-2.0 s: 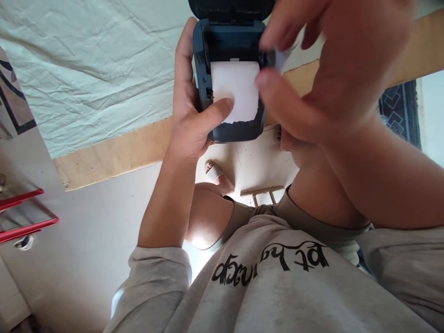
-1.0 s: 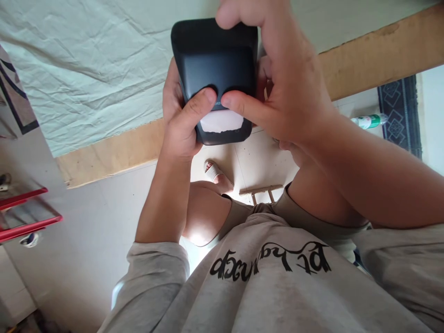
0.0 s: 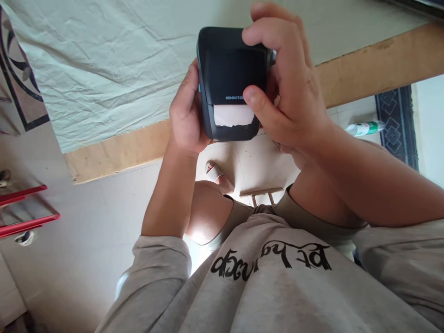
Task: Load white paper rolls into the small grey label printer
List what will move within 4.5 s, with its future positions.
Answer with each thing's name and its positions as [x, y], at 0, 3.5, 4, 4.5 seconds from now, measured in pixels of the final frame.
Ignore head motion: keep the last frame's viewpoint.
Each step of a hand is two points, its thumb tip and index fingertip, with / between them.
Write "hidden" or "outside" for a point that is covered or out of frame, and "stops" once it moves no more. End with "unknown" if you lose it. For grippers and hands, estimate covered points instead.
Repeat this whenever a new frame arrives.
small grey label printer: [231, 85] [229, 76] stops
thick white paper roll: [232, 115] [351, 21] stops
thin white paper roll: hidden [280, 53] [283, 66] [303, 19]
right hand: [253, 90]/[241, 39] [273, 83]/[277, 33] [267, 95]/[270, 60] [288, 37]/outside

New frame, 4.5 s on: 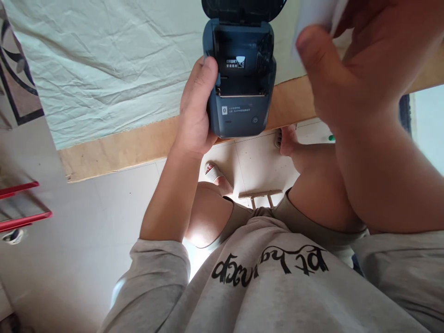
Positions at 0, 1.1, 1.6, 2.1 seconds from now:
thin white paper roll: [318, 20] [248, 90] [249, 113] [244, 115]
left hand: [212, 53]/[240, 55] [245, 99]/[231, 36] [244, 94]/[235, 46] [235, 83]/[238, 69]
right hand: [303, 38]/outside [299, 29]/outside [271, 71]/[281, 6] [249, 95]/[261, 22]

